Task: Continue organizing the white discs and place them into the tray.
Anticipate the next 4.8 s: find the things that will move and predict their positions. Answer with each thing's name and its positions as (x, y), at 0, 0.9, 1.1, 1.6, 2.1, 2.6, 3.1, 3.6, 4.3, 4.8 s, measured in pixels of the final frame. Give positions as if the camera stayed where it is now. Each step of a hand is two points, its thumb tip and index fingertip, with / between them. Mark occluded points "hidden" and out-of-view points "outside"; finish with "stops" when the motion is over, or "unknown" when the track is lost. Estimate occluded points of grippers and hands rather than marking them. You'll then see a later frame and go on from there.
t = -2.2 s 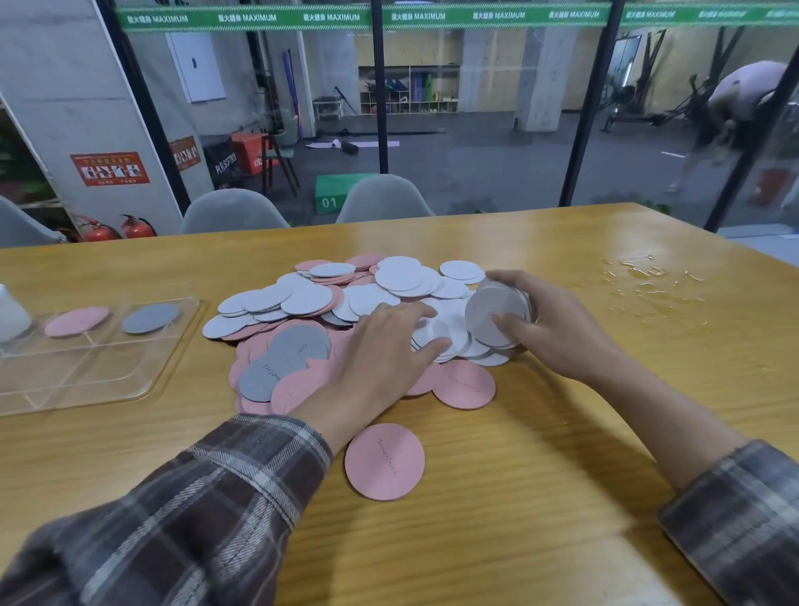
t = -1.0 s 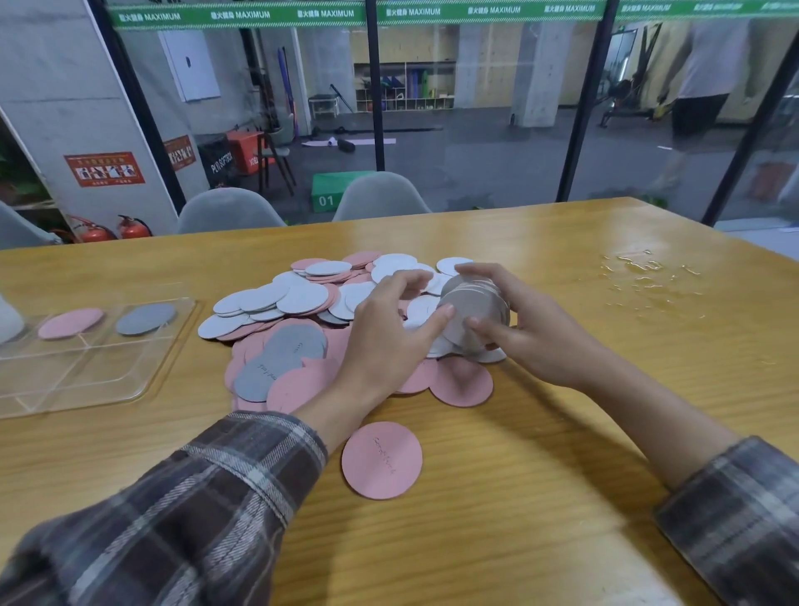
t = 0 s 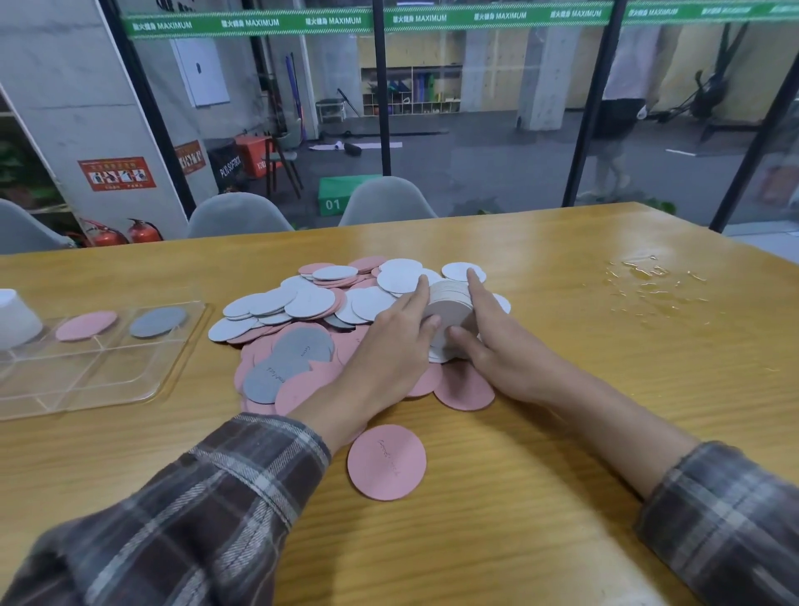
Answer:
stack of white discs: (448, 321) (251, 326) (167, 327) outside outside outside stops
left hand: (433, 315)/(423, 275) (221, 322)/(222, 306) (132, 325)/(137, 312) outside outside outside (217, 325)/(229, 323) (340, 354)/(341, 343) (429, 339)/(415, 309) (422, 342)/(411, 318)
right hand: (454, 328)/(469, 271) (255, 329)/(263, 303) (171, 326)/(180, 307) outside outside outside (254, 330)/(249, 322) (392, 347)/(385, 330) (433, 352)/(436, 312) (445, 334)/(456, 321)

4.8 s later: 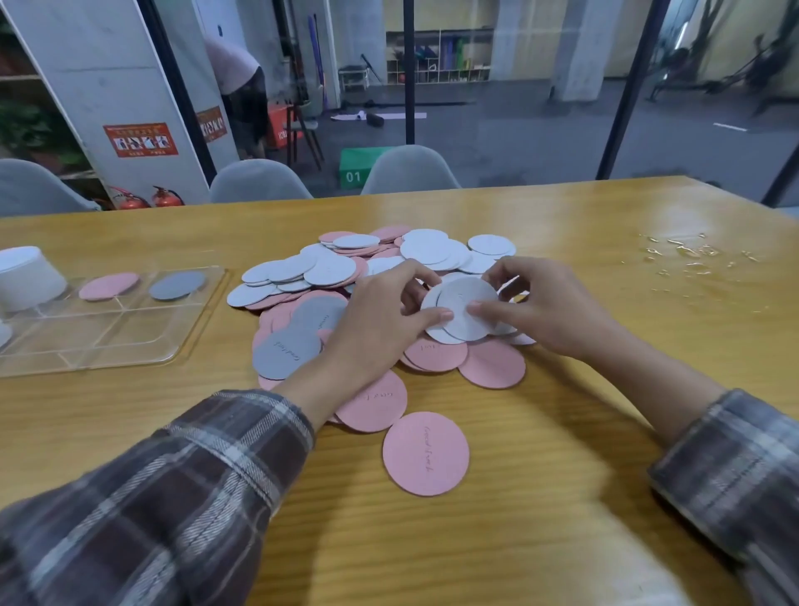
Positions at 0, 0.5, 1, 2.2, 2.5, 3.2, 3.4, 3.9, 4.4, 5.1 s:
stack of white discs: (469, 307) (491, 287) (464, 298) (522, 284) (511, 288) (535, 277) (532, 276) (512, 288) (529, 284) (510, 288)
white disc: (443, 315) (429, 307) (455, 303) hidden hidden hidden hidden hidden hidden hidden
white disc: hidden hidden hidden (485, 306) (504, 294) hidden hidden hidden hidden hidden
white disc: hidden hidden hidden hidden hidden (485, 312) (485, 313) (502, 298) hidden hidden
white disc: hidden hidden hidden hidden hidden hidden hidden hidden (465, 313) (500, 308)
left hand: (447, 315)/(437, 290) (413, 289)/(413, 282) (461, 286)/(435, 270) (468, 297)/(470, 278) (492, 283)/(485, 269) (490, 321)/(474, 310) (480, 314)/(477, 289) (487, 282)/(478, 284) (484, 312)/(443, 308) (489, 293)/(475, 286)
right hand: (472, 307)/(485, 294) (497, 282)/(497, 281) (479, 287)/(469, 292) (532, 271)/(520, 272) (515, 281)/(509, 280) (548, 265)/(539, 259) (547, 264)/(535, 261) (517, 276)/(510, 278) (537, 269)/(529, 261) (518, 278)/(507, 276)

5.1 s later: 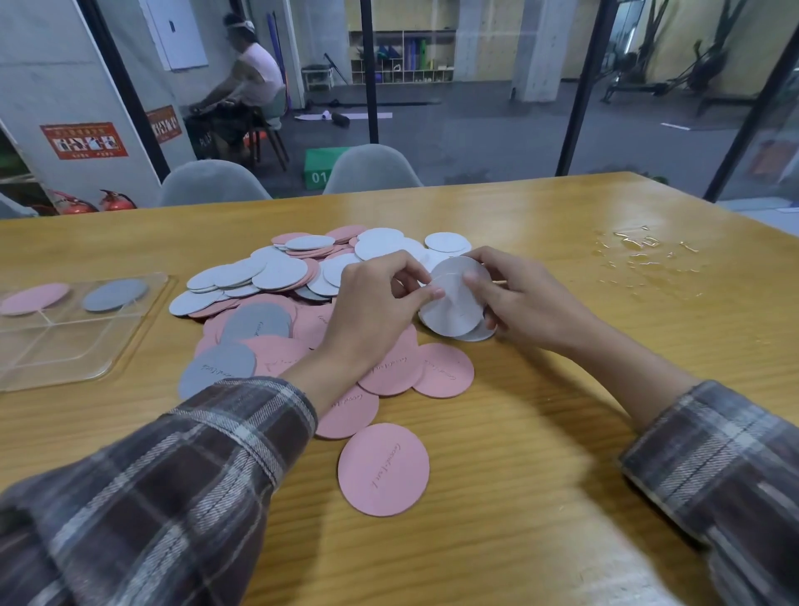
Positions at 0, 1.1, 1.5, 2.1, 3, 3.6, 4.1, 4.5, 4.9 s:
stack of white discs: (461, 285) (492, 272) (489, 273) (480, 272) (490, 273) (489, 271) (465, 286) (485, 272) (488, 275)
white disc: hidden hidden hidden hidden (451, 319) (452, 314) (455, 293) hidden hidden
left hand: (440, 291)/(426, 284) (449, 305)/(439, 311) (451, 316)/(442, 271) (435, 284)/(430, 270) (467, 321)/(438, 304) (443, 307)/(436, 289) (436, 292)/(424, 281) (455, 314)/(440, 310) (463, 319)/(437, 318)
right hand: (467, 274)/(458, 273) (502, 266)/(493, 246) (500, 269)/(486, 246) (498, 266)/(471, 253) (495, 266)/(486, 245) (502, 262)/(484, 246) (480, 258)/(455, 266) (488, 265)/(480, 248) (494, 267)/(484, 251)

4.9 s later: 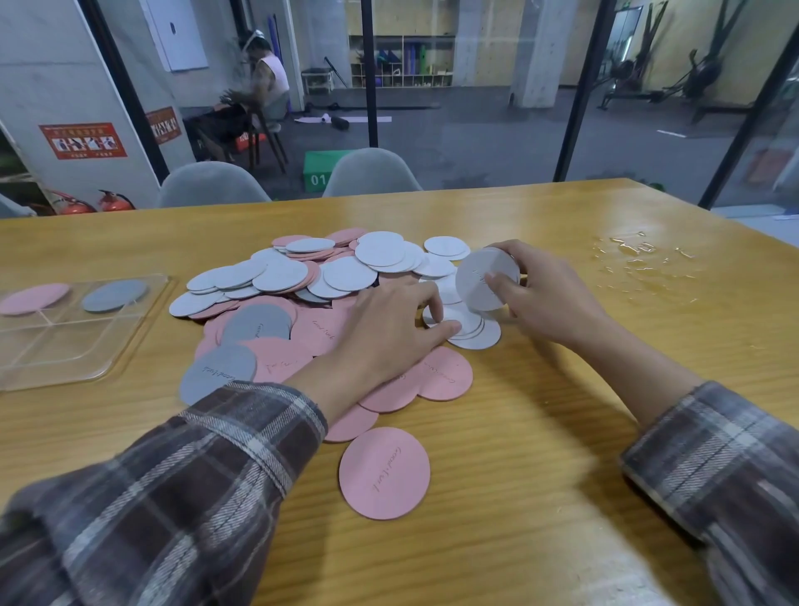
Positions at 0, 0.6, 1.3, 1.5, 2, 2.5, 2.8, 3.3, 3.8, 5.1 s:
stack of white discs: (487, 279) (491, 274) (464, 291) (471, 287) (484, 283) (471, 288) (462, 292) (485, 279) (472, 289) (495, 280)
white disc: (451, 317) (451, 314) (460, 297) hidden hidden hidden hidden hidden hidden hidden
white disc: hidden hidden hidden (459, 325) (457, 325) (457, 297) hidden hidden hidden hidden
white disc: hidden hidden hidden (476, 340) (476, 340) (476, 340) (476, 340) (471, 337) (457, 304) hidden
left hand: (462, 322)/(436, 321) (442, 315)/(447, 275) (435, 292)/(426, 311) (445, 305)/(430, 320) (458, 329)/(445, 307) (434, 296)/(428, 278) (438, 296)/(423, 285) (473, 338)/(464, 313) (431, 296)/(426, 292) (448, 324)/(446, 297)
right hand: (492, 271)/(483, 255) (500, 264)/(488, 249) (463, 283)/(455, 273) (475, 279)/(463, 260) (491, 274)/(478, 249) (489, 273)/(460, 267) (462, 288)/(453, 265) (491, 273)/(482, 251) (485, 273)/(459, 268) (503, 269)/(494, 243)

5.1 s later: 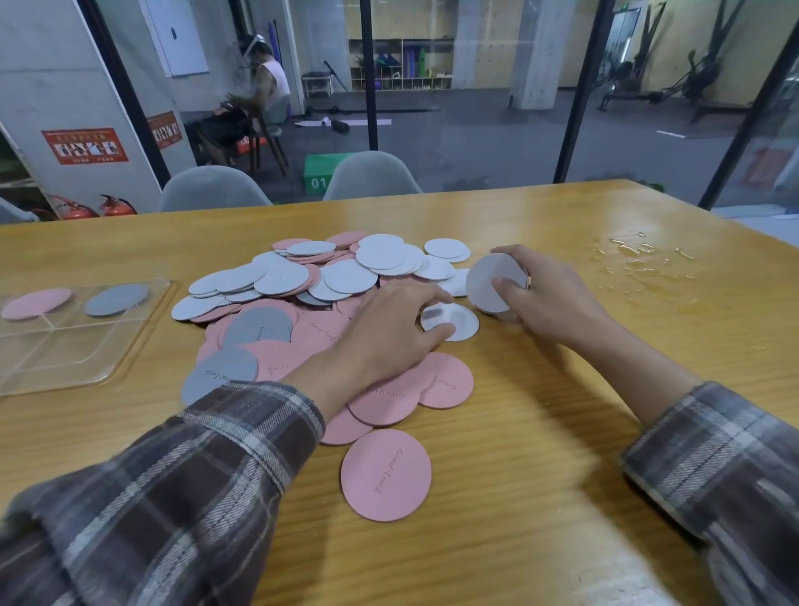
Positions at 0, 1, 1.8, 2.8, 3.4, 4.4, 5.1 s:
stack of white discs: (496, 282) (467, 294) (481, 286) (464, 290) (473, 281) (451, 296) (440, 294)
white disc: hidden hidden hidden hidden hidden (397, 329) (381, 322)
left hand: (450, 326)/(447, 299) (421, 277)/(423, 275) (407, 309)/(402, 295) (420, 292)/(423, 267) (444, 321)/(421, 305) (427, 293)/(410, 292) (385, 327)/(378, 298)
right hand: (504, 271)/(494, 245) (470, 287)/(460, 261) (485, 277)/(477, 254) (472, 275)/(452, 254) (477, 278)/(471, 242) (448, 294)/(443, 255) (441, 288)/(437, 251)

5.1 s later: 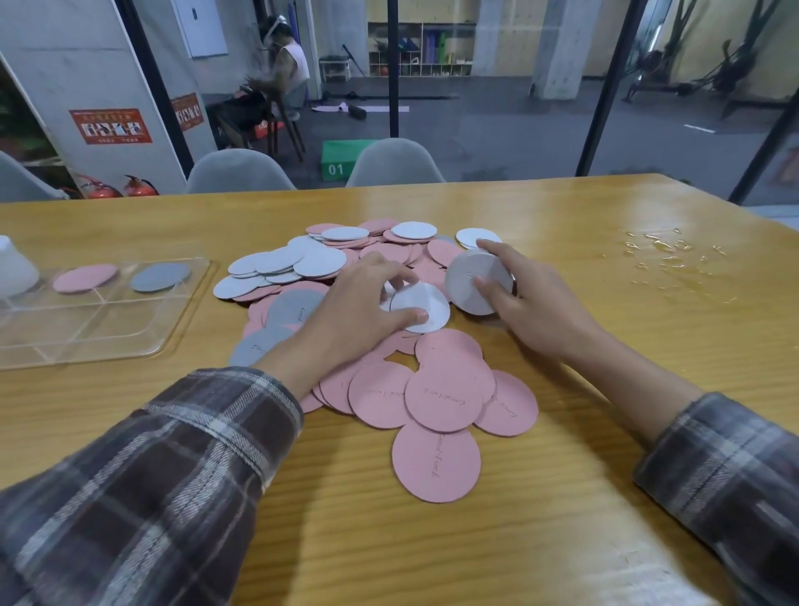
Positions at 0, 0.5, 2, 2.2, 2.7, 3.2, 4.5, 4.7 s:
stack of white discs: (478, 282) (479, 284) (446, 291) (455, 287) (472, 278) (466, 281) (543, 257) (535, 259)
white disc: (419, 307) (433, 290) hidden hidden hidden hidden hidden hidden
white disc: hidden hidden hidden (406, 297) (408, 297) (444, 292) hidden hidden
left hand: (423, 313)/(417, 284) (422, 286)/(419, 275) (413, 292)/(403, 299) (417, 296)/(403, 299) (408, 299)/(396, 276) (415, 292)/(417, 286) (481, 304)/(465, 268) (476, 307)/(468, 262)
right hand: (480, 276)/(477, 239) (478, 278)/(472, 242) (447, 283)/(444, 249) (456, 286)/(457, 242) (478, 273)/(477, 234) (477, 270)/(454, 247) (545, 253)/(549, 217) (536, 256)/(538, 220)

